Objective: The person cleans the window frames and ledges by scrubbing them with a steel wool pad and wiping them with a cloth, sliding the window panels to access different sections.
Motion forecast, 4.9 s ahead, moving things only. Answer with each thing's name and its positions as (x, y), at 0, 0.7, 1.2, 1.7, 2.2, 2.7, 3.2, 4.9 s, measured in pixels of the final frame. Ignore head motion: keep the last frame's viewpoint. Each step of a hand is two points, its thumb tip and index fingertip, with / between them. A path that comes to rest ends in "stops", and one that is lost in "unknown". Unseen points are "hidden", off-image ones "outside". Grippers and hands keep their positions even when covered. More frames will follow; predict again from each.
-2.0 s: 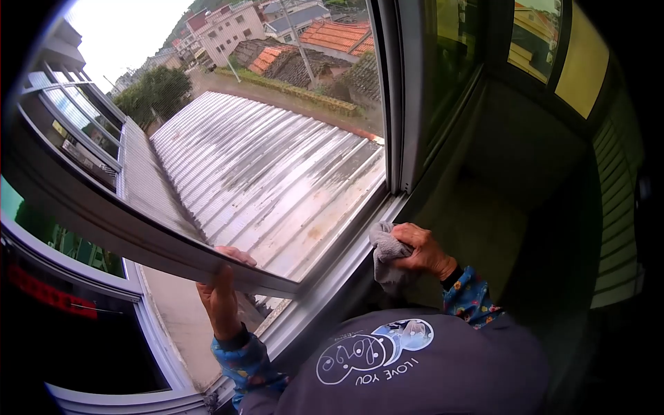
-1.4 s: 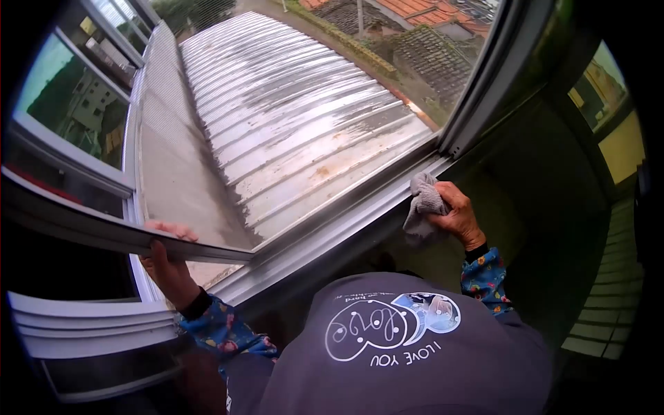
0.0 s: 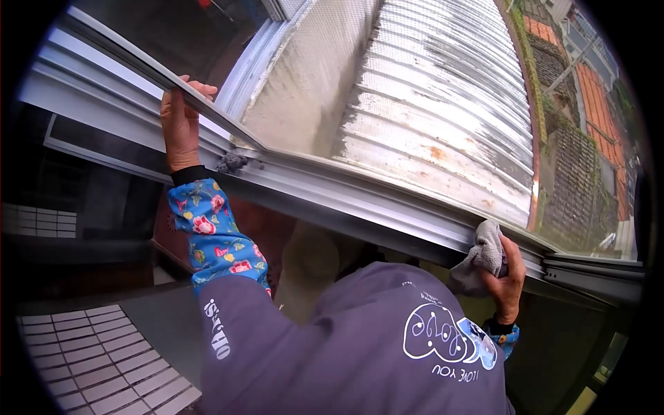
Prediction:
steel wool pad: (231, 163) (234, 159) (215, 139) (206, 129) (201, 128) (202, 133) (185, 125) hidden
sliding mesh window screen: (415, 88) (452, 56) stops
left hand: (178, 84)/(193, 79) (229, 158)/(230, 152) (201, 108)/(175, 108) (189, 98)/(179, 101) (186, 101)/(166, 100) (190, 105)/(171, 96) (184, 106)/(169, 102) unknown

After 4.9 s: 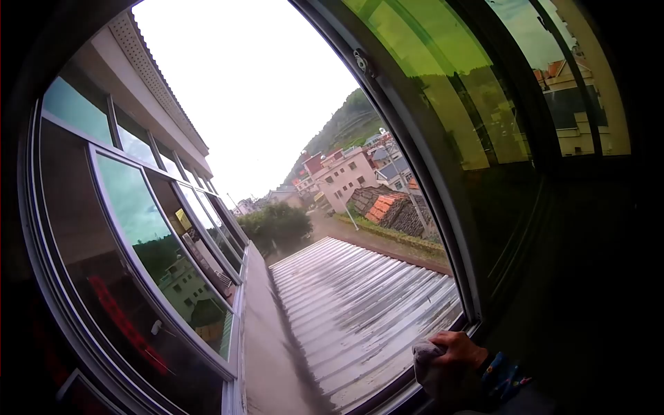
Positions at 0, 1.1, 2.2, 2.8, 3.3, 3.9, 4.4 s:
grey cloth: hidden (458, 345) outside outside outside outside outside

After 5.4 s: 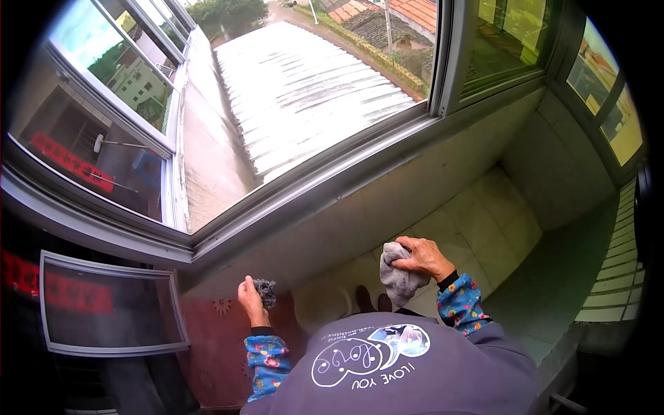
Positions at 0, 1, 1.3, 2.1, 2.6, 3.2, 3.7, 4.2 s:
grey cloth: (399, 273) (328, 323) (189, 326) (189, 288) (193, 291) (198, 284) (186, 285) (187, 285)
steel wool pad: (265, 293) (274, 358) (229, 370) (187, 365) (160, 257) (181, 242) (184, 242) (179, 256)
left hand: (247, 276)/(253, 279) (252, 347)/(262, 348) (213, 360)/(223, 360) (175, 358)/(183, 357) (162, 256)/(159, 250) (182, 242)/(184, 235) (182, 246)/(191, 236) (181, 261)/(179, 247)
right hand: (397, 263)/(397, 244) (320, 322)/(315, 301) (187, 332)/(170, 314) (192, 299)/(177, 286) (195, 309)/(184, 294) (196, 296)/(191, 285) (183, 296)/(179, 282) (176, 311)/(173, 303)

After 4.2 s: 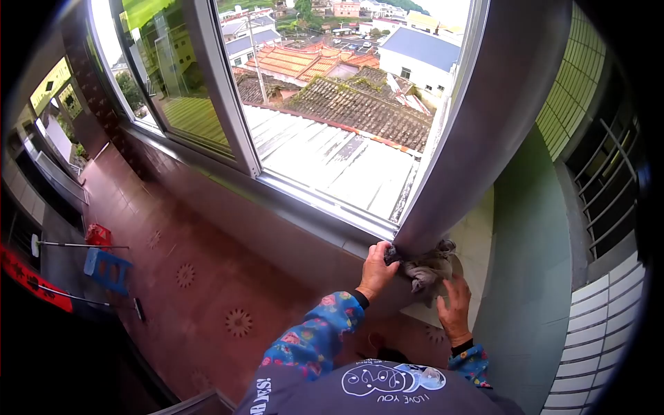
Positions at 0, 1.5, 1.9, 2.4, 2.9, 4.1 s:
left hand: (396, 261)/(387, 245) (388, 271)/(380, 243) (385, 279)/(376, 242) (288, 323)/(268, 302) (205, 384)/(203, 391) (92, 303)/(89, 305)
right hand: (441, 300)/(445, 282) (405, 303)/(403, 291) (397, 306)/(395, 294) (338, 308)/(332, 300) (232, 272)/(227, 270) (145, 260)/(149, 261)

